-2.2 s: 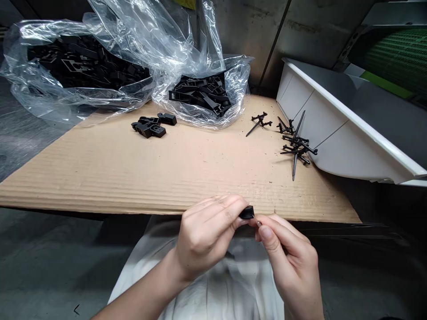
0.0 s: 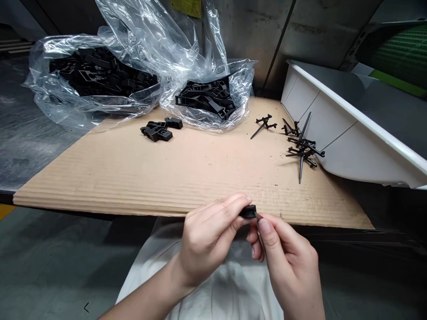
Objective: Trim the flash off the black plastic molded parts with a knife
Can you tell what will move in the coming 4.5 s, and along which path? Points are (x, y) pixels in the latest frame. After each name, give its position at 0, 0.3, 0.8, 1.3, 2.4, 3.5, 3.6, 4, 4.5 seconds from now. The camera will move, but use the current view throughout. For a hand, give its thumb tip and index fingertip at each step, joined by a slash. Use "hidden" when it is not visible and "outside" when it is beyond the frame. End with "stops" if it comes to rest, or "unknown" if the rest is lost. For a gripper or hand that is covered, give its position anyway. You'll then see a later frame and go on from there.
white utility knife: (261, 240) (261, 255) (262, 249) (264, 243) (303, 243) (270, 250) (274, 243) (271, 264) (269, 261)
long black plastic part: (248, 212) (247, 213) (249, 216) (249, 214) (249, 216) (250, 221) (250, 220) (253, 223) (252, 225)
left hand: (242, 217)/(253, 202) (244, 216)/(256, 203) (244, 220)/(256, 209) (247, 219)/(256, 206) (258, 221)/(257, 218) (248, 221)/(266, 213) (248, 222)/(264, 210) (247, 221)/(261, 216) (249, 224)/(262, 226)
right hand: (261, 224)/(248, 231) (259, 224)/(247, 241) (256, 229)/(251, 251) (260, 226)/(249, 235) (272, 224)/(275, 217) (275, 222)/(263, 208) (279, 227)/(265, 206) (267, 231)/(256, 228) (262, 228)/(249, 225)

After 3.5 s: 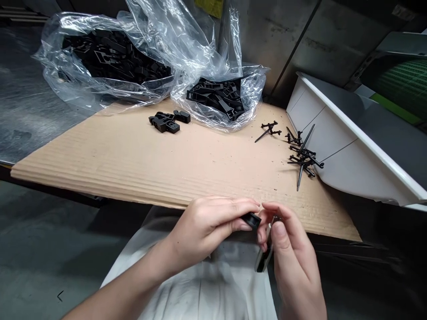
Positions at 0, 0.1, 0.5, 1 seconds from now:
white utility knife: (266, 249) (271, 243) (267, 263) (265, 259)
left hand: (248, 220)/(267, 213) (248, 221)/(265, 211) (248, 220)/(262, 216) (250, 222)/(262, 225)
right hand: (273, 223)/(263, 208) (277, 228)/(266, 207) (265, 232)/(255, 227) (260, 228)/(248, 224)

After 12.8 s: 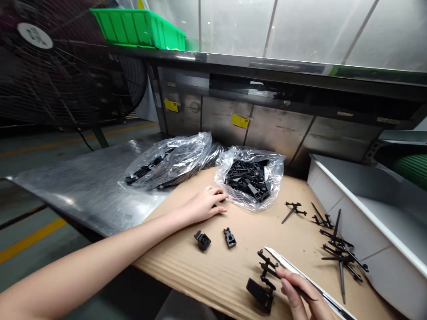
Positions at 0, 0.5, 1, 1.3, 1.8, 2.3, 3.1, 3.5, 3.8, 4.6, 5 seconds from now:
white utility knife: (308, 283) (308, 283) (308, 283) (297, 259) (292, 274) (316, 301) (304, 283) (294, 268) (287, 276) (339, 301) (337, 304)
long black plastic part: hidden hidden (250, 278) (260, 279) (262, 280) (264, 284) (262, 287) (264, 280) (254, 278) (259, 283) (259, 282)
black plastic sprue runner: hidden hidden (273, 269) (306, 221) stops
left hand: (226, 209)/(229, 201) (210, 220)/(213, 201) (255, 261)/(259, 257) (255, 281)/(265, 277) (261, 283)/(267, 277) (260, 289)/(266, 278) (260, 287)/(265, 282) (259, 286)/(266, 277) (250, 278)/(257, 269) (250, 277)/(257, 287) (249, 275)/(256, 285)

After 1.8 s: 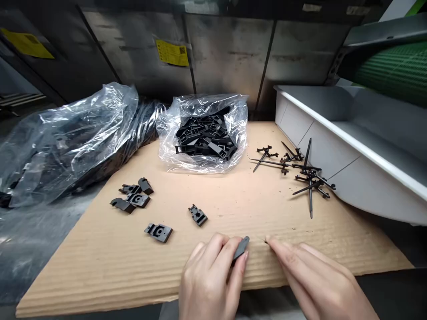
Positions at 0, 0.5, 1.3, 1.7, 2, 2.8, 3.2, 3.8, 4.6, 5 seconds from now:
white utility knife: (269, 243) (298, 258) (283, 247) (270, 235) (264, 244) (324, 254) (322, 257) (313, 259) (285, 271) (261, 258)
left hand: (238, 253)/(245, 242) (240, 257)/(244, 242) (239, 256)/(244, 246) (237, 256)/(244, 242) (227, 252)/(233, 239) (227, 251)/(235, 260) (225, 250)/(234, 258) (227, 253)/(237, 262) (242, 255)/(247, 247) (240, 254)/(252, 255)
right hand: (288, 265)/(268, 243) (266, 256)/(255, 257) (254, 236)/(253, 225) (282, 250)/(266, 232) (283, 267)/(264, 250) (268, 266)/(250, 260) (272, 271)/(253, 263) (278, 262)/(259, 251) (273, 277)/(255, 258) (266, 274)/(248, 261)

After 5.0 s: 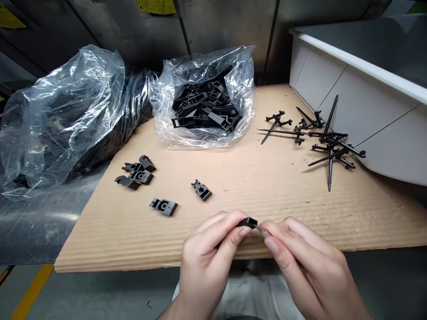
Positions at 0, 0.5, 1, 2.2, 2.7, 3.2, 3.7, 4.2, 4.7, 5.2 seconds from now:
white utility knife: (266, 234) (273, 230) (266, 223) (274, 235) (270, 242) (268, 240) (309, 298) (311, 260) (305, 248) (335, 213)
long black plastic part: (247, 224) (247, 231) (252, 236) (252, 235) (252, 235) (254, 233) (257, 231) (263, 240) (254, 239) hidden
left hand: (244, 227)/(256, 228) (245, 231)/(252, 242) (249, 236)/(261, 240) (254, 238)/(267, 226) (253, 238)/(268, 230) (246, 236)/(263, 226) (245, 236)/(264, 228) (258, 245)/(275, 229) (253, 246)/(270, 235) (214, 125)/(217, 75)
right hand: (272, 246)/(253, 233) (276, 237)/(263, 226) (272, 237)/(263, 238) (280, 243)/(273, 247) (281, 248)/(269, 254) (270, 245)/(276, 281) (272, 237)/(272, 269) (262, 247)/(255, 241) (263, 233)/(254, 230) (316, 206)/(312, 180)

